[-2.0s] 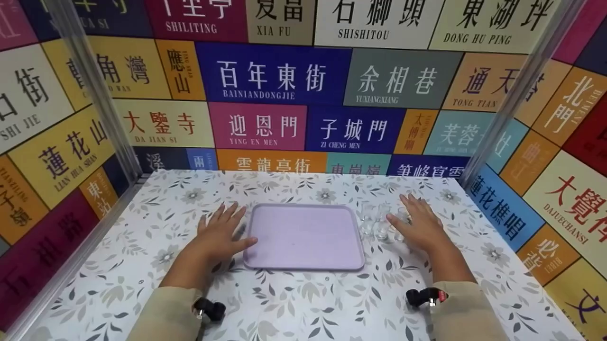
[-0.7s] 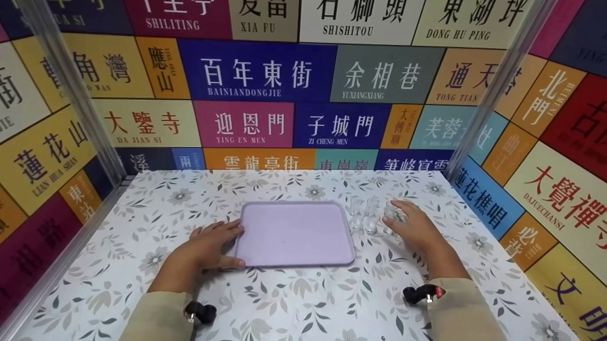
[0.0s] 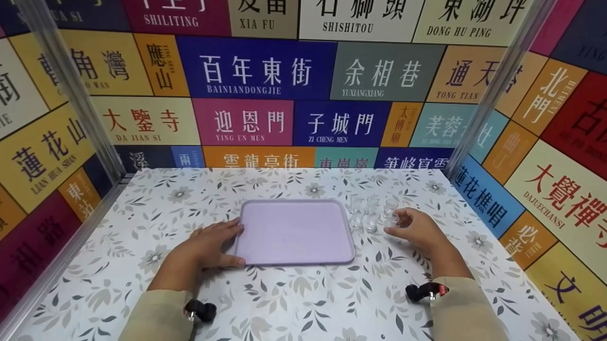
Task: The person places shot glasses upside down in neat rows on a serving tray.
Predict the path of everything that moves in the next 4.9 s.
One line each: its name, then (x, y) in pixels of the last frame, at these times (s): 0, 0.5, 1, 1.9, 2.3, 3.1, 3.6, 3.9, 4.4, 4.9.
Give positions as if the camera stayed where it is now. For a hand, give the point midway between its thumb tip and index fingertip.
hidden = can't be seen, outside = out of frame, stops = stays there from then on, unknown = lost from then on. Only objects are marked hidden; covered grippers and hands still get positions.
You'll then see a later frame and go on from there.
clear shot glass: (388, 221) (390, 221) (392, 217) (376, 198) (350, 195) (300, 199) (270, 210) (256, 225) (252, 237) (251, 237)
right hand: (394, 218) (394, 222) (395, 216) (384, 193) (361, 191) (306, 194) (271, 204) (258, 216) (253, 228) (253, 224)

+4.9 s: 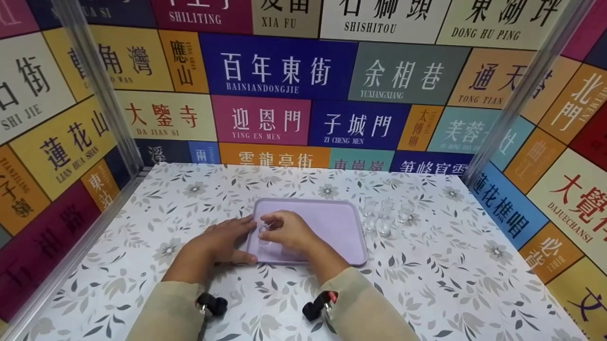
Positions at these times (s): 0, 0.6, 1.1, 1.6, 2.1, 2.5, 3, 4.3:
right hand: (267, 222) (296, 204) (336, 192) (380, 185) (405, 185) (413, 189) (412, 197) (410, 211)

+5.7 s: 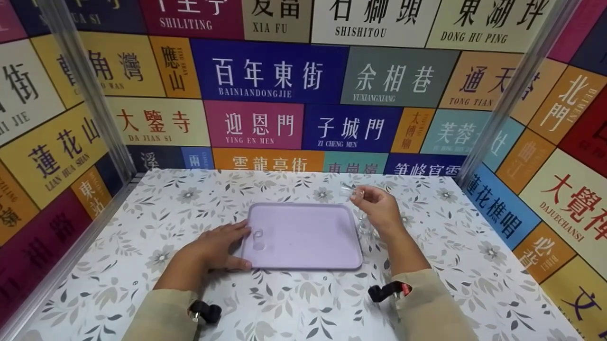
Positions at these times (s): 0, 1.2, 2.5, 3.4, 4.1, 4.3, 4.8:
clear shot glass: (350, 191) (290, 211) (274, 237) stops
right hand: (359, 187) (297, 202) (277, 228) (308, 213) (355, 201) (371, 201) (388, 202)

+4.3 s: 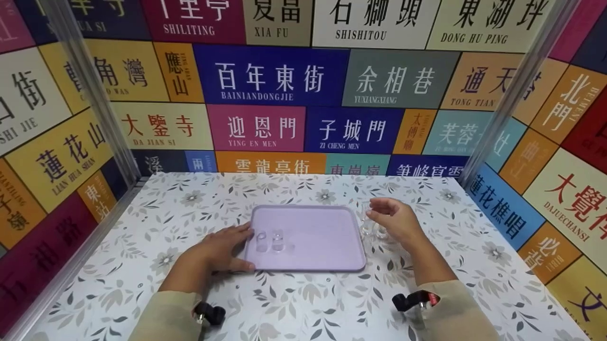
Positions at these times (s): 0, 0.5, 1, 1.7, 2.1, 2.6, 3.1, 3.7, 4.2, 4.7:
clear shot glass: (381, 231) (381, 231) (381, 231) (381, 230) (383, 227) (388, 216) (373, 205) (335, 201) (322, 204) (303, 211)
right hand: (373, 202) (390, 203) (390, 212) (386, 226) (386, 226) (390, 212) (378, 198) (345, 196) (329, 200) (309, 202)

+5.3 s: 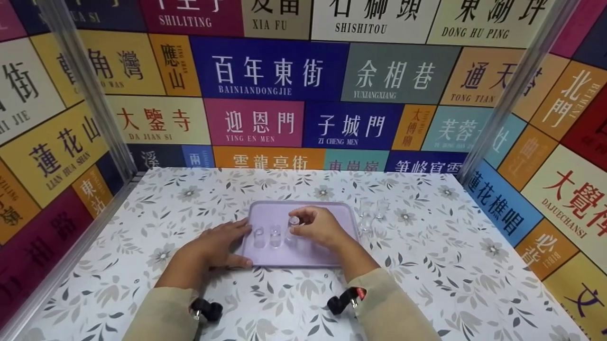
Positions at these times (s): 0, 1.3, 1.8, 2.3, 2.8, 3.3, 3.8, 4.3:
right hand: (296, 218) (301, 218) (312, 213) (341, 207) (369, 201) (380, 202) (376, 210) (372, 219)

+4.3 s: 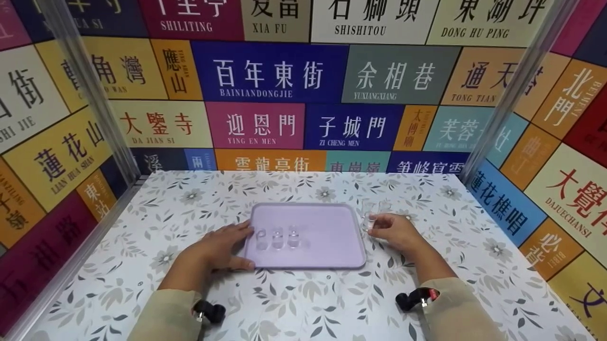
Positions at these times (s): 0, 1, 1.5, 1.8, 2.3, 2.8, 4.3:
clear shot glass: (368, 225) (367, 219) (355, 210) (347, 211) (327, 209) (312, 211) (310, 237)
right hand: (374, 220) (372, 215) (360, 206) (353, 207) (336, 206) (320, 203) (317, 221)

